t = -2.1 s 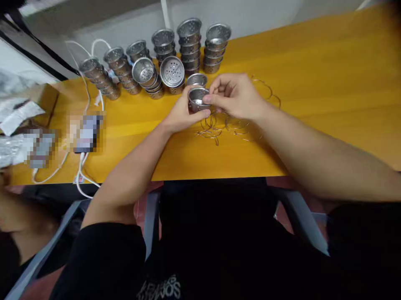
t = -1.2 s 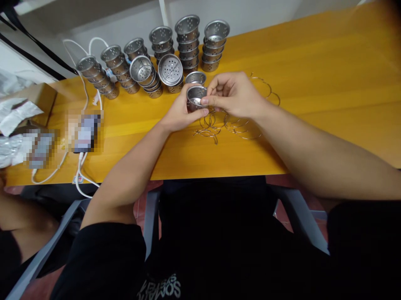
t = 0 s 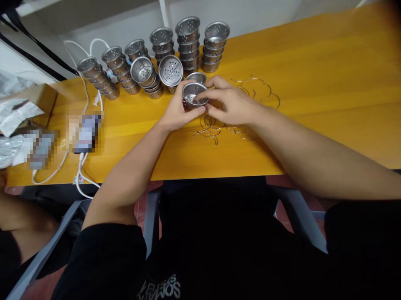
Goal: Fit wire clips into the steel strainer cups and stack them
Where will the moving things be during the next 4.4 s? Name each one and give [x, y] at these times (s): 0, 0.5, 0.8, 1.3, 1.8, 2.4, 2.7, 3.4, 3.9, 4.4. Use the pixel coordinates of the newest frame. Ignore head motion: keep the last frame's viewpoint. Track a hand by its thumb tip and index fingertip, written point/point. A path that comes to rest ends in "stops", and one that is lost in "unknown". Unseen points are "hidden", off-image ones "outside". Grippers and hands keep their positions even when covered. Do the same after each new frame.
perforated steel strainer cup: [194, 96] [224, 54] [220, 61] [209, 83] [211, 87] [197, 75] stops
perforated steel strainer cup: [195, 78] [195, 78] [197, 86] [207, 100] [208, 101] [197, 89] [197, 89] [197, 89] [197, 89] hidden
perforated steel strainer cup: [217, 33] [217, 33] [217, 33] [217, 33] [217, 33] [217, 33] [217, 33] [216, 35] [223, 6] [198, 93]
left hand: [203, 112]/[197, 83] [202, 116]/[198, 86] [201, 116]/[201, 91] [204, 114]/[201, 97] [204, 115]/[202, 100] [201, 114]/[201, 102] [200, 115]/[202, 105] [199, 116]/[201, 107] [200, 115]/[201, 103] [210, 108]/[201, 75]
right hand: [199, 114]/[194, 105] [215, 75]/[223, 73] [213, 79]/[219, 77] [206, 97]/[213, 91] [206, 103]/[214, 90] [198, 109]/[201, 78] [214, 92]/[217, 70] [215, 51]/[220, 45] [221, 22]/[227, 7] [198, 108]/[193, 97]

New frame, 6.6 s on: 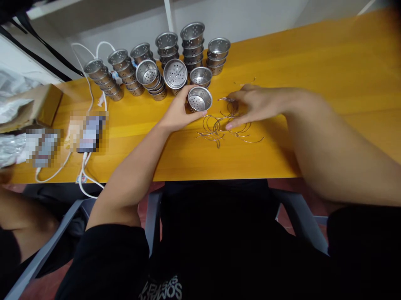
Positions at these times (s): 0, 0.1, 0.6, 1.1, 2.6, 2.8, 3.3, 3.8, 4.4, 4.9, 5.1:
perforated steel strainer cup: [199, 99] [199, 99] [198, 99] [198, 100] [195, 93] [195, 93] [190, 95] [192, 94] [202, 99] stops
curved wire clip: hidden hidden hidden [222, 115] [230, 85] [227, 85] [225, 82] [225, 81] [212, 89] stops
left hand: [204, 116]/[199, 88] [204, 116]/[199, 88] [204, 117]/[199, 88] [205, 118]/[200, 89] [197, 111]/[195, 82] [196, 111]/[194, 83] [198, 114]/[192, 87] [198, 113]/[194, 84] [208, 118]/[201, 84] [212, 118]/[203, 82] [213, 119]/[206, 86]

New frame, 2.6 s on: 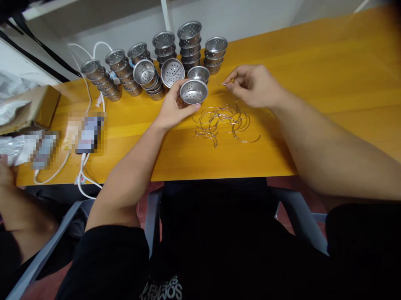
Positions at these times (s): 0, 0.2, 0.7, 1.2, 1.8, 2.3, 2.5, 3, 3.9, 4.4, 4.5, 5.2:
perforated steel strainer cup: [193, 92] [193, 92] [188, 95] [190, 94] [199, 99] [201, 100] [202, 100] [196, 100] [199, 97] stops
curved wire clip: [227, 84] [225, 84] [223, 81] [223, 80] [210, 88] [209, 89] [207, 90] [206, 94] [207, 86] [205, 92] hidden hidden
left hand: [195, 111]/[193, 81] [194, 111]/[192, 83] [197, 114]/[190, 87] [197, 112]/[192, 84] [206, 118]/[199, 84] [210, 118]/[201, 82] [211, 119]/[204, 86] [202, 119]/[203, 91] [204, 116]/[200, 82] [202, 114]/[196, 79] [203, 114]/[197, 79] [209, 110]/[200, 81]
right hand: [219, 87]/[220, 87] [216, 86]/[220, 88] [219, 87]/[219, 85] [218, 90]/[219, 85] [197, 94]/[209, 94] [196, 94]/[208, 93] [194, 96]/[205, 93] [194, 108]/[208, 95] [198, 96]/[208, 89] [200, 104]/[205, 99] [200, 109]/[203, 103] [201, 115]/[202, 105]

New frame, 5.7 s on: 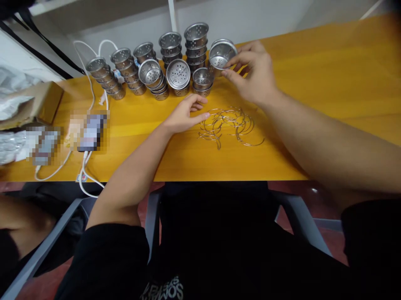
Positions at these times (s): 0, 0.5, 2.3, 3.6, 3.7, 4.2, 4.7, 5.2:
perforated steel strainer cup: [222, 56] [200, 71] stops
perforated steel strainer cup: [178, 74] [178, 74] hidden [147, 102] stops
perforated steel strainer cup: [222, 47] [222, 47] [222, 47] [225, 50] [227, 50] [234, 34] [208, 79] [196, 97]
right hand: [219, 75]/[220, 71] [202, 85]/[204, 80] [221, 79]/[227, 77] [221, 65]/[227, 61] [222, 65]/[228, 62] [228, 52]/[241, 42] [204, 97]/[215, 92] [214, 114]/[212, 101]

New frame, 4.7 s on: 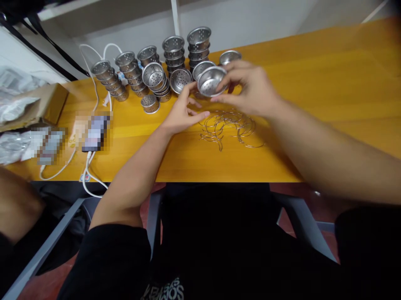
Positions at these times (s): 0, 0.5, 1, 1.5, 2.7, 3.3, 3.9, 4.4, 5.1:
perforated steel strainer cup: [211, 82] [199, 99] [201, 99] [200, 98] [204, 104] [203, 106] [199, 97] stops
curved wire clip: hidden hidden [219, 118] [222, 97] [219, 95] [217, 92] [227, 84] [226, 83] [219, 89]
left hand: [207, 114]/[201, 87] [207, 114]/[198, 88] [207, 115]/[200, 90] [207, 116]/[199, 89] [209, 124]/[209, 96] [212, 127]/[208, 96] [206, 115]/[202, 85] stops
right hand: [207, 99]/[217, 94] [217, 116]/[214, 103] [220, 116]/[218, 118] [215, 103]/[221, 99] [214, 103]/[213, 98] [210, 101]/[215, 98] [218, 88]/[218, 89] [220, 87]/[220, 88] [209, 94]/[214, 94]

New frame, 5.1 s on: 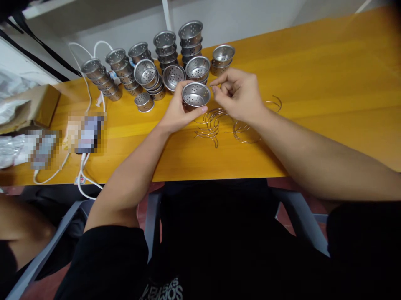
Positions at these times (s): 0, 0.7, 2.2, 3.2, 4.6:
perforated steel strainer cup: [195, 96] [201, 101] [197, 101] [196, 98] [199, 65]
curved wire clip: [212, 85] [209, 89] [206, 98] hidden hidden
left hand: [202, 113]/[196, 80] [211, 120]/[201, 86] [199, 116]/[201, 92] [201, 112]/[198, 87] [201, 113]/[202, 98]
right hand: [202, 90]/[208, 91] [197, 91]/[205, 93] [202, 109]/[209, 100] [199, 116]/[200, 107] [198, 76]/[205, 59]

